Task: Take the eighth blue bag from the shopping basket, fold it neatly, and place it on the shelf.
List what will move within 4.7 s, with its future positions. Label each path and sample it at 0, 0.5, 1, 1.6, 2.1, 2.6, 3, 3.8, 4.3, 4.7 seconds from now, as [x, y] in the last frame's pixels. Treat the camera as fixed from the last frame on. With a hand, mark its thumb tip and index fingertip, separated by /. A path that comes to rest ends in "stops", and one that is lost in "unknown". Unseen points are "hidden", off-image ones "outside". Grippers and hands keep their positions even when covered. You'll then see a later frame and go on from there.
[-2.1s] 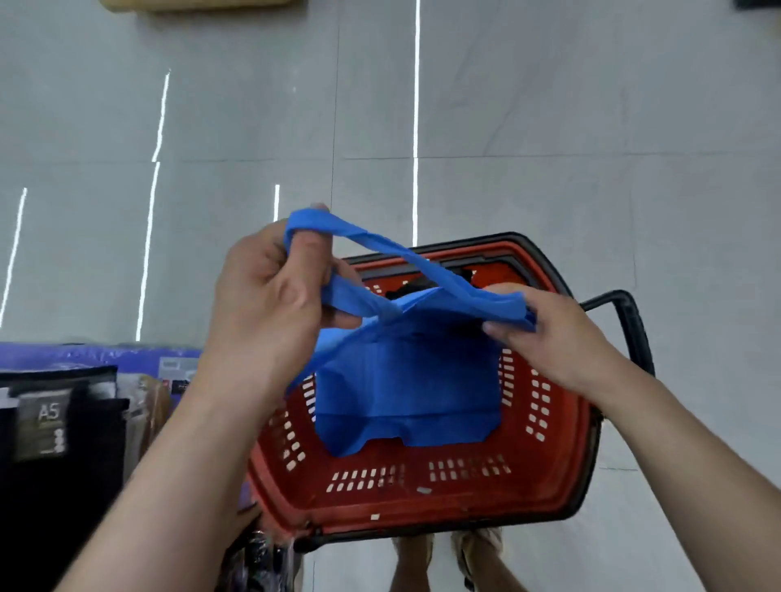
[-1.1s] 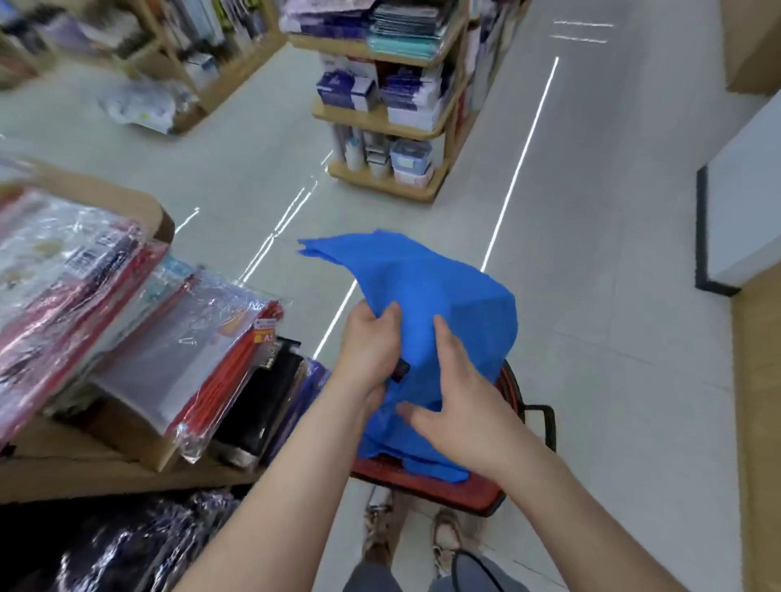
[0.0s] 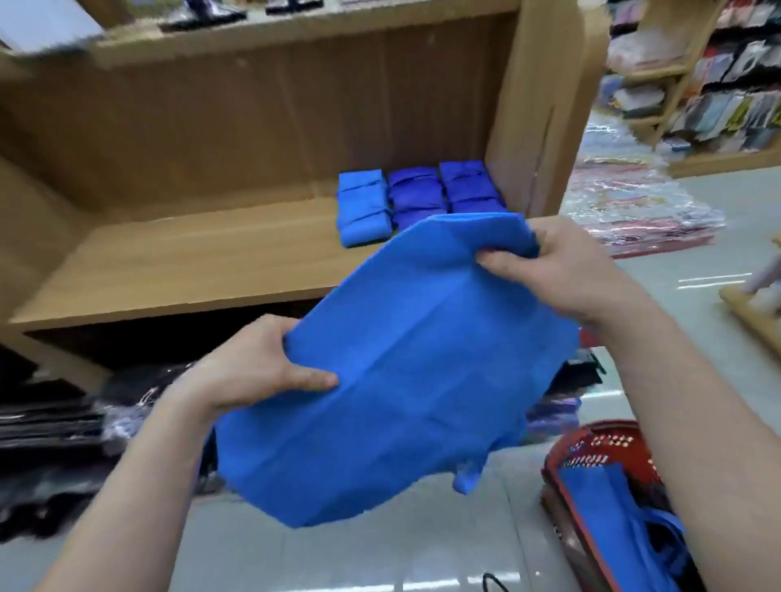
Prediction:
blue fabric tote bag: [403, 372] [129, 250] [119, 167] [183, 238] [167, 236] [176, 237] [174, 239] [157, 258] stops
left hand: [342, 389]/[341, 363] outside outside [73, 313]/[93, 293] [83, 290]/[70, 299] [94, 281]/[80, 273] [95, 301]/[118, 276] [58, 267]/[50, 291] [71, 277]/[56, 287] [78, 300]/[93, 277]
right hand: [475, 259]/[476, 268] [189, 92]/[205, 117] [243, 168]/[244, 179] [240, 284]/[229, 267] [236, 264]/[250, 273] [250, 261]/[261, 245] [223, 273]/[233, 260] [245, 251]/[256, 248] [243, 252]/[270, 241] [214, 272]/[232, 266]

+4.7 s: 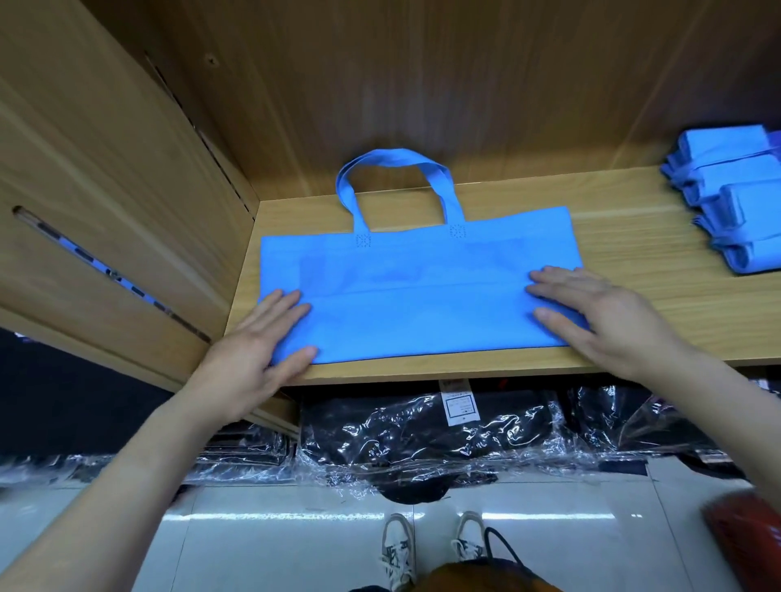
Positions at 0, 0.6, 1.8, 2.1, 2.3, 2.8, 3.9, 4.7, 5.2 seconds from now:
blue fabric tote bag: [421, 290] [429, 317] [417, 320] [398, 311] [385, 305] [400, 285] [406, 332] [397, 294] [380, 308]
left hand: [316, 352]/[309, 302] [277, 329]/[276, 324] [293, 449]/[308, 362] [253, 397]/[293, 364] [281, 343]/[287, 334] [371, 335]/[360, 311] [344, 412]/[385, 349] [389, 305]/[351, 278] [378, 321]/[374, 296]
right hand: [537, 315]/[526, 292] [581, 299]/[583, 303] [448, 312]/[409, 285] [415, 335]/[388, 298] [366, 388]/[369, 339] [403, 314]/[403, 301] [393, 280]/[410, 246] [383, 303]/[379, 269] [382, 322]/[388, 253]

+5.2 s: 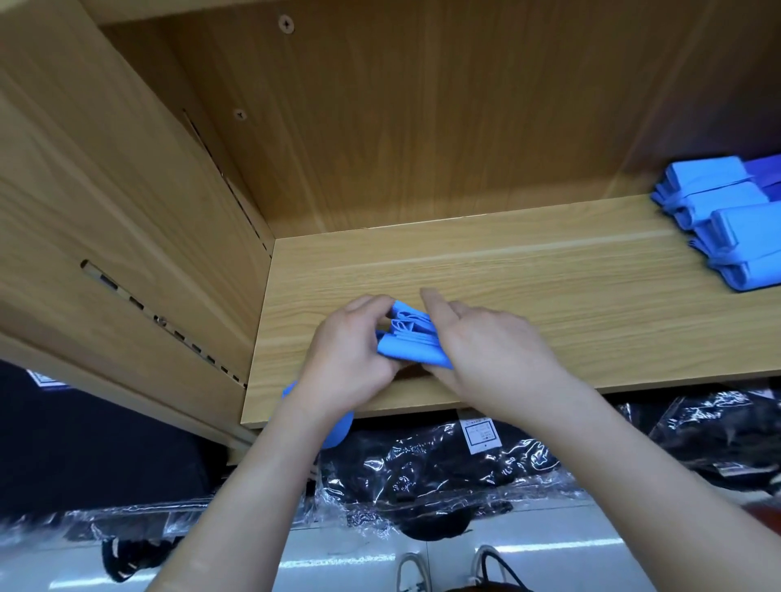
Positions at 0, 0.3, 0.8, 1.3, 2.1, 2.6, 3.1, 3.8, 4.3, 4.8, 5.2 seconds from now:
blue fabric tote bag: [412, 339] [424, 331] [427, 353] [468, 334] [503, 336] [505, 321] [454, 340] [492, 364] [516, 390] [478, 361] [473, 372]
left hand: [411, 352]/[406, 327] [406, 348]/[398, 306] [413, 358]/[407, 338] [379, 362]/[358, 354] [416, 444]/[404, 337] [364, 368]/[378, 381] [438, 321]/[423, 249] [385, 357]/[416, 340] [379, 339]/[422, 321] [443, 300]/[439, 245] [470, 323]/[455, 272]
right hand: [415, 353]/[417, 286] [427, 352]/[422, 322] [420, 317]/[442, 314] [463, 336]/[470, 304] [497, 335]/[483, 309] [503, 330]/[514, 297] [461, 348]/[401, 300] [501, 354]/[442, 349] [523, 396]/[463, 352] [473, 362]/[447, 301] [464, 373]/[427, 308]

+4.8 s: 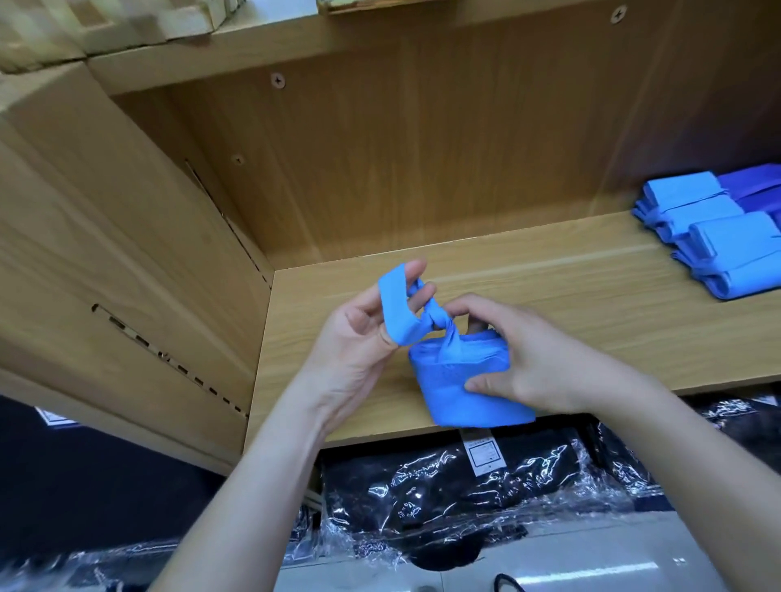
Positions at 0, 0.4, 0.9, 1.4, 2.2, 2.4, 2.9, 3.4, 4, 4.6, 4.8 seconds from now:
blue fabric tote bag: [466, 381] [468, 392] [507, 398] [498, 362] [478, 327] [477, 319] [480, 298] [471, 303] [460, 367] [558, 386] [644, 372]
left hand: [425, 326]/[425, 272] [453, 346]/[443, 296] [458, 381]/[467, 331] [456, 386]/[422, 361] [430, 339]/[422, 328] [434, 328]/[425, 322] [452, 335]/[445, 330] [443, 340]/[408, 323] [446, 364]/[440, 305] [550, 380]/[534, 302] [613, 361]/[581, 322]
right hand: [464, 382]/[435, 325] [456, 394]/[417, 332] [488, 390]/[452, 364] [478, 354]/[460, 321] [474, 316]/[480, 284] [476, 309]/[492, 278] [483, 275]/[509, 259] [480, 279]/[499, 250] [431, 321]/[439, 317] [573, 329]/[576, 295] [630, 372]/[634, 331]

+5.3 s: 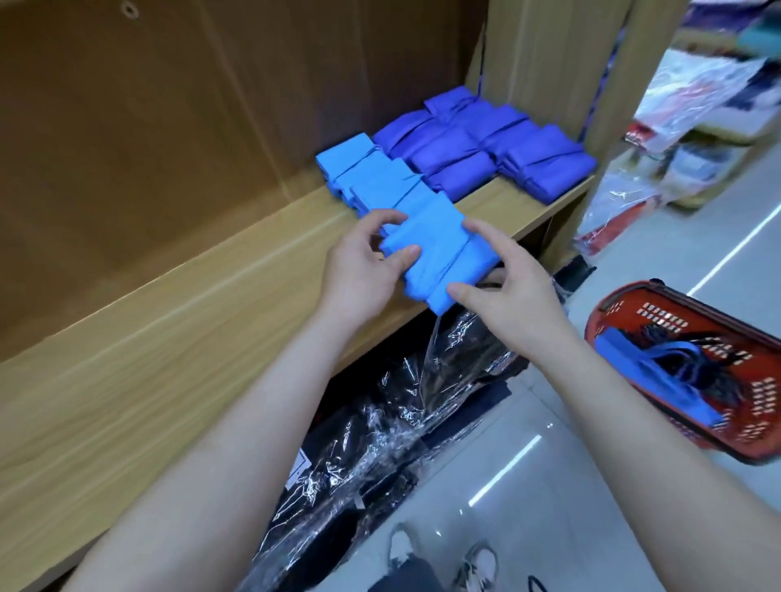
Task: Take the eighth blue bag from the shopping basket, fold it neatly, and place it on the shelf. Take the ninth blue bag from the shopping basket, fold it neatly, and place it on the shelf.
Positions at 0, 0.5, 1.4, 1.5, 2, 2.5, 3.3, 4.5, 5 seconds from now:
blue fabric tote bag: [657, 376] [657, 376] [657, 376] [657, 376] [657, 376] [657, 376] [708, 338] outside outside
left hand: [416, 249]/[409, 222] [447, 278]/[437, 219] [473, 184]/[498, 175] [533, 193]/[563, 188] [740, 271]/[777, 269] [719, 303]/[721, 306] [722, 300]/[738, 298] outside outside
right hand: [446, 284]/[462, 216] [468, 267]/[459, 232] [635, 235]/[619, 236] [706, 250]/[691, 241] outside outside [719, 351]/[720, 351] outside outside

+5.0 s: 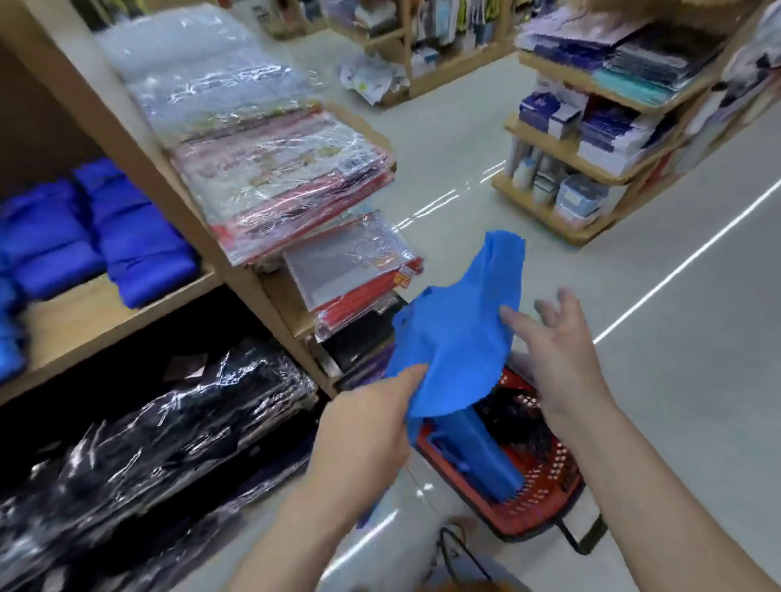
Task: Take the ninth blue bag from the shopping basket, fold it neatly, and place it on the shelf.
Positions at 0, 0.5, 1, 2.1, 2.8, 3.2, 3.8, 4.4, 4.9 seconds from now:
blue fabric tote bag: [461, 330] [61, 581] outside outside outside outside outside outside outside
left hand: [404, 413]/[440, 359] outside unknown
right hand: [496, 303]/[543, 284] [119, 428]/[120, 425] outside outside outside outside outside outside outside

